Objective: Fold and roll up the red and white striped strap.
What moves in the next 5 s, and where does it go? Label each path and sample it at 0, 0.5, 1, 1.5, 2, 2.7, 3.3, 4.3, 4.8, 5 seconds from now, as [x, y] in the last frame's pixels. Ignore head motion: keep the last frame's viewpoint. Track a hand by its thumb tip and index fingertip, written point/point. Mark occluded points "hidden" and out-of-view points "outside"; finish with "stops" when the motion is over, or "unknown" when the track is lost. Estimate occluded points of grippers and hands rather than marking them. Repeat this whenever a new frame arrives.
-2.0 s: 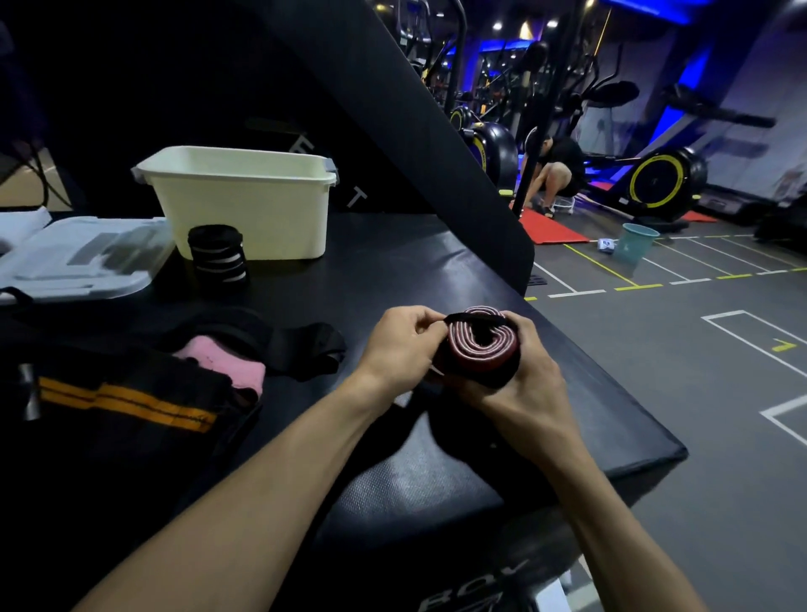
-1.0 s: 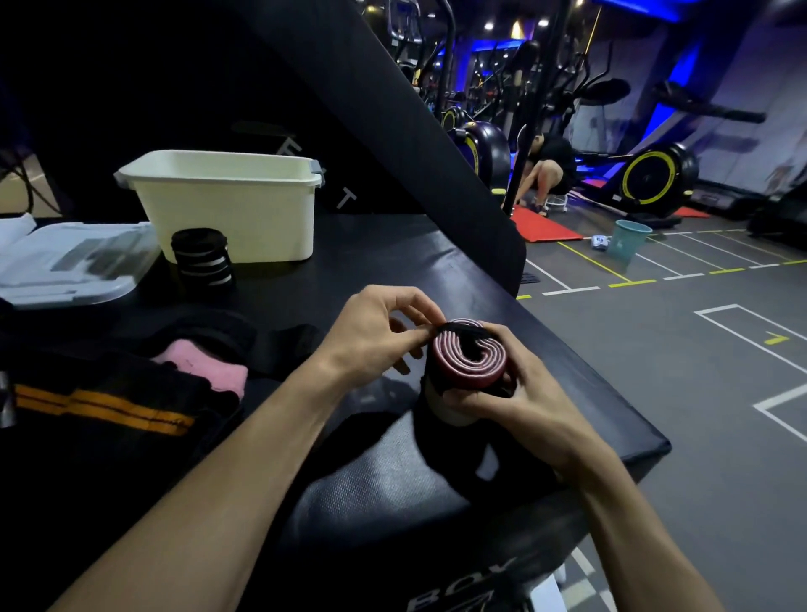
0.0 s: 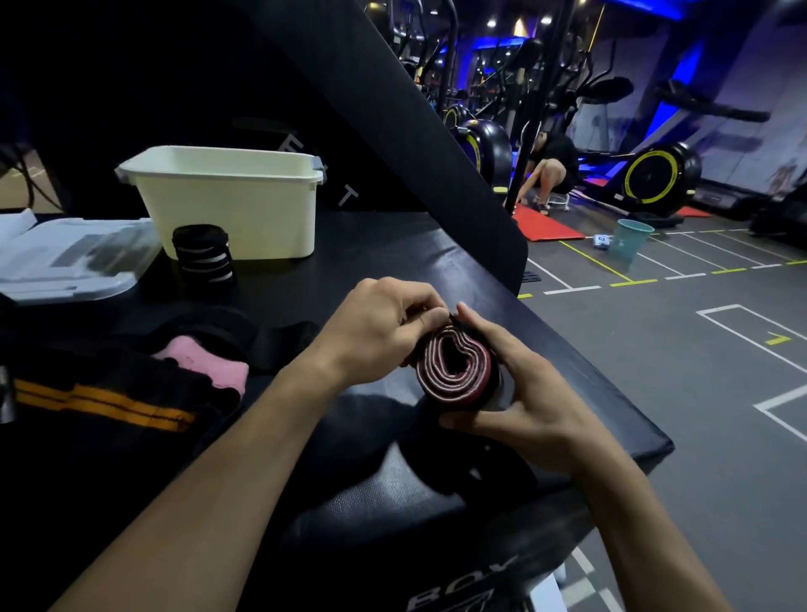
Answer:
red and white striped strap: [456, 367] [456, 348] [468, 350] [451, 350] [472, 353] [469, 352] [481, 323] [429, 290] [443, 294] [440, 301]
left hand: [442, 312]/[444, 325] [421, 313]/[425, 343] [432, 315]/[428, 332] [418, 322]/[417, 331] [436, 346]/[439, 326] [429, 327]/[439, 324] [437, 347]/[445, 291] [439, 322]/[418, 282] [453, 337]/[432, 285] [448, 328]/[442, 310]
right hand: [442, 422]/[457, 307] [462, 383]/[470, 312] [453, 361]/[460, 328] [490, 339]/[475, 330] [503, 354]/[491, 346] [499, 353]/[488, 345] [479, 339]/[500, 298] [505, 340]/[505, 333] [500, 347]/[498, 350] [488, 342]/[489, 341]

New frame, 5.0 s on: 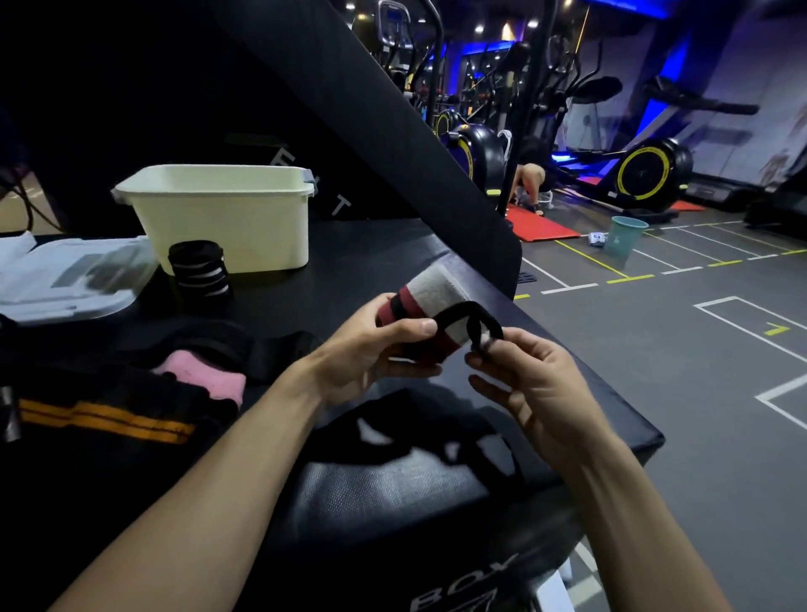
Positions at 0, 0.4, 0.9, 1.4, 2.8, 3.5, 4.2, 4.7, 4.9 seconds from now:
red and white striped strap: [429, 307] [437, 336] [450, 358] [458, 375] [481, 349] [471, 365] [487, 352] [475, 347] [474, 351]
left hand: [437, 333]/[432, 315] [449, 382]/[451, 328] [444, 414]/[462, 342] [454, 431]/[481, 347] [451, 352]/[455, 329] [439, 334]/[443, 335] [442, 338]/[454, 341] [442, 357]/[448, 359] [446, 354]/[439, 359]
right hand: [477, 344]/[476, 344] [458, 360]/[474, 363] [485, 349]/[499, 347] [482, 336]/[473, 347] [480, 349]/[509, 339] [487, 347]/[490, 322] [456, 368]/[495, 327] [460, 362]/[485, 321] [450, 375]/[478, 312]

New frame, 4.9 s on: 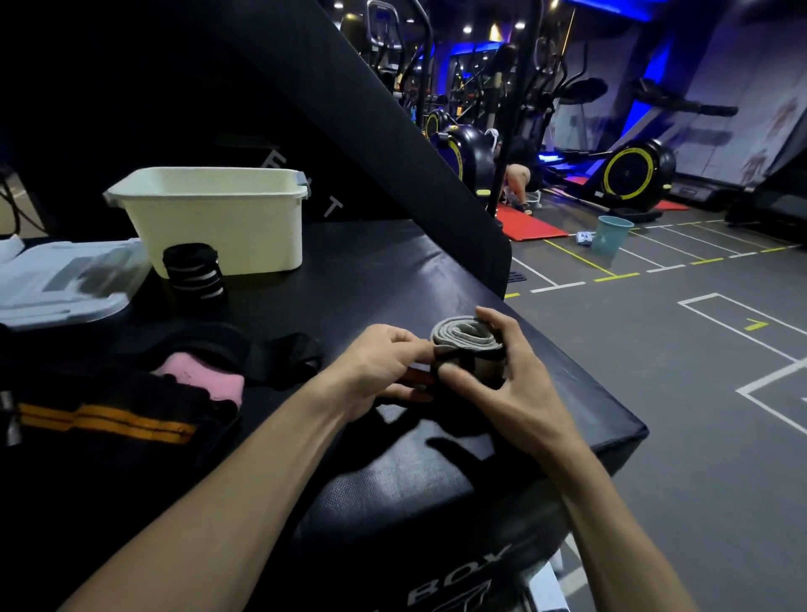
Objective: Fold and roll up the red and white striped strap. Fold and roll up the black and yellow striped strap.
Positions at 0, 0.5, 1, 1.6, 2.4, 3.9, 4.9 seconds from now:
red and white striped strap: [467, 350] [481, 359] [475, 358] [465, 359] [465, 358] [323, 305] [230, 261]
black and yellow striped strap: [107, 420] [107, 420] [107, 420] [107, 420] [107, 420] [137, 434] [75, 428]
left hand: [440, 353]/[434, 357] [446, 357]/[450, 377] [441, 364]/[438, 366] [435, 353]/[435, 357] [433, 370]/[455, 331] [147, 413]/[140, 369] [53, 394]/[66, 412]
right hand: [444, 373]/[470, 312] [485, 366]/[488, 314] [466, 372]/[481, 331] [480, 358]/[477, 314] [472, 360]/[482, 320] [289, 326]/[331, 282] [83, 491]/[114, 384]

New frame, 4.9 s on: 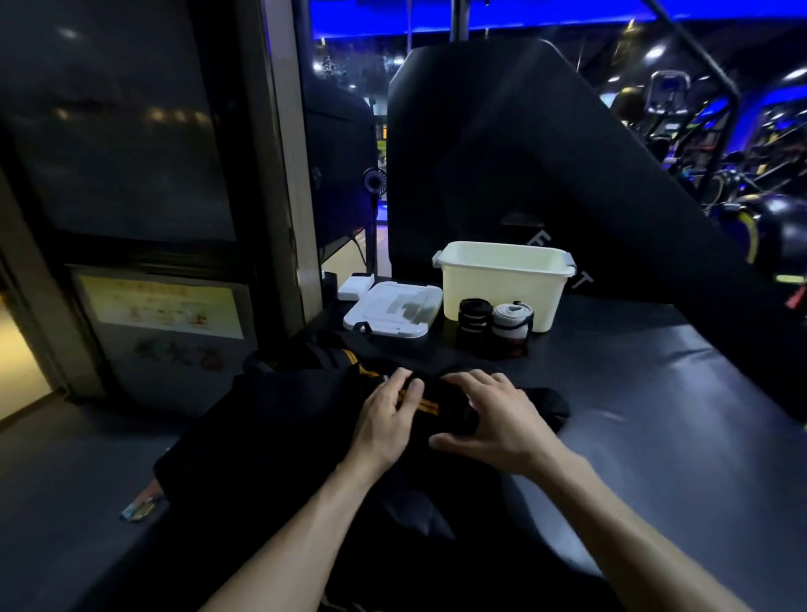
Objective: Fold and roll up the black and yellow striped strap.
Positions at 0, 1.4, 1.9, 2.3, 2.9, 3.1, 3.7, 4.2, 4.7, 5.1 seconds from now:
black and yellow striped strap: [422, 404] [521, 441] [553, 452] [604, 428] [649, 449] [642, 465] [655, 464] stops
black and yellow striped strap: hidden hidden hidden [414, 409] [414, 409] [414, 409] [414, 409] [439, 411] [440, 366] [577, 344]
left hand: [419, 380]/[416, 393] [416, 396]/[425, 383] [489, 347]/[491, 329] [593, 332]/[547, 310] [626, 443]/[614, 416] [625, 448]/[617, 417] [629, 458]/[635, 453] [432, 376]/[439, 372] [376, 400]/[395, 370] [408, 405]/[406, 375]
right hand: [431, 442]/[444, 386] [644, 453]/[641, 462] [590, 377]/[572, 362] [614, 301]/[607, 295] [657, 342]/[665, 318] [650, 382]/[656, 383] [614, 391]/[612, 361] [426, 440]/[440, 388] [501, 368]/[475, 360] [713, 340]/[685, 332]

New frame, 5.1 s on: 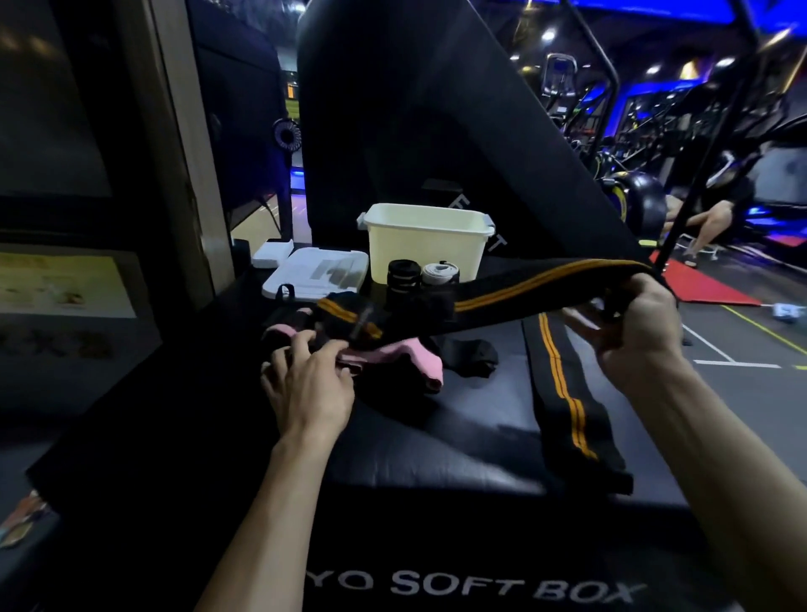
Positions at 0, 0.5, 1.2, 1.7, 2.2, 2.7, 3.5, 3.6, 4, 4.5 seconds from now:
black and yellow striped strap: [504, 293] [552, 336] [597, 343] [562, 333] [573, 366] [566, 381] [573, 360] [576, 362] [581, 370] [583, 365]
left hand: [344, 368]/[340, 338] [463, 392]/[460, 349] [525, 314]/[520, 312] [550, 304]/[547, 298] [553, 354]/[552, 344] [551, 377]/[561, 366] [564, 411]/[559, 414] [591, 456]/[581, 450] [617, 490]/[618, 480] [588, 436]/[589, 433]
right hand: [615, 280]/[596, 273] [617, 303]/[595, 304] [678, 292]/[664, 286] [620, 274]/[609, 273] [562, 283]/[561, 285] [557, 300]/[552, 283] [613, 419]/[601, 428] [612, 432]/[600, 439] [621, 445]/[621, 443] [617, 444]/[606, 425]

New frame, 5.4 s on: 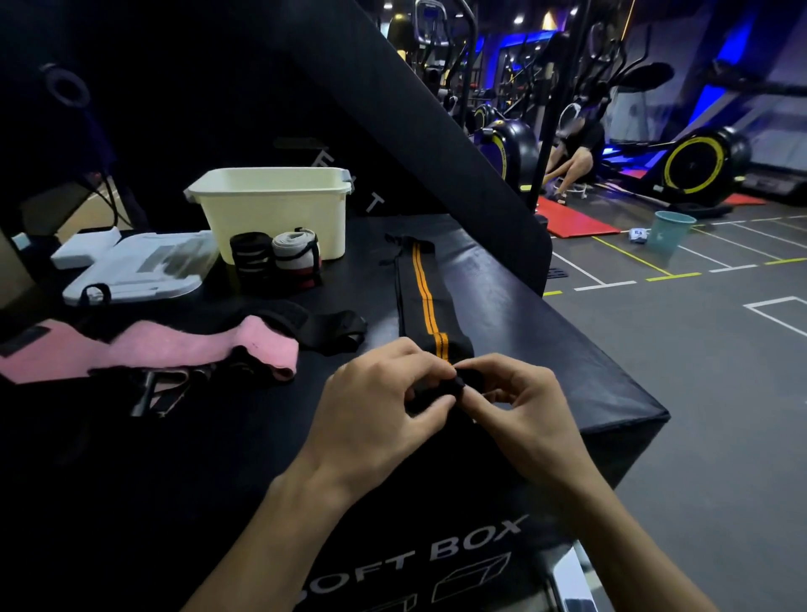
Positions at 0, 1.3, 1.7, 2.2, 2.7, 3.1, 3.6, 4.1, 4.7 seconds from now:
black and yellow striped strap: [431, 315] [427, 307] [424, 306] [426, 313] [437, 327] [442, 331] [448, 330] [433, 320] [436, 318]
left hand: [457, 399]/[458, 375] [446, 394]/[455, 368] [437, 372]/[438, 331] [449, 377]/[438, 371] [452, 392]/[445, 393] [409, 297]/[398, 323] [411, 278]/[415, 283] [394, 275]/[389, 279] [453, 408]/[455, 393]
right hand: [453, 386]/[448, 373] [474, 366]/[460, 350] [467, 368]/[457, 352] [463, 389]/[456, 368] [487, 396]/[479, 393] [485, 403]/[480, 401] [484, 408]/[480, 403] [475, 410]/[468, 403] [474, 399]/[464, 391]

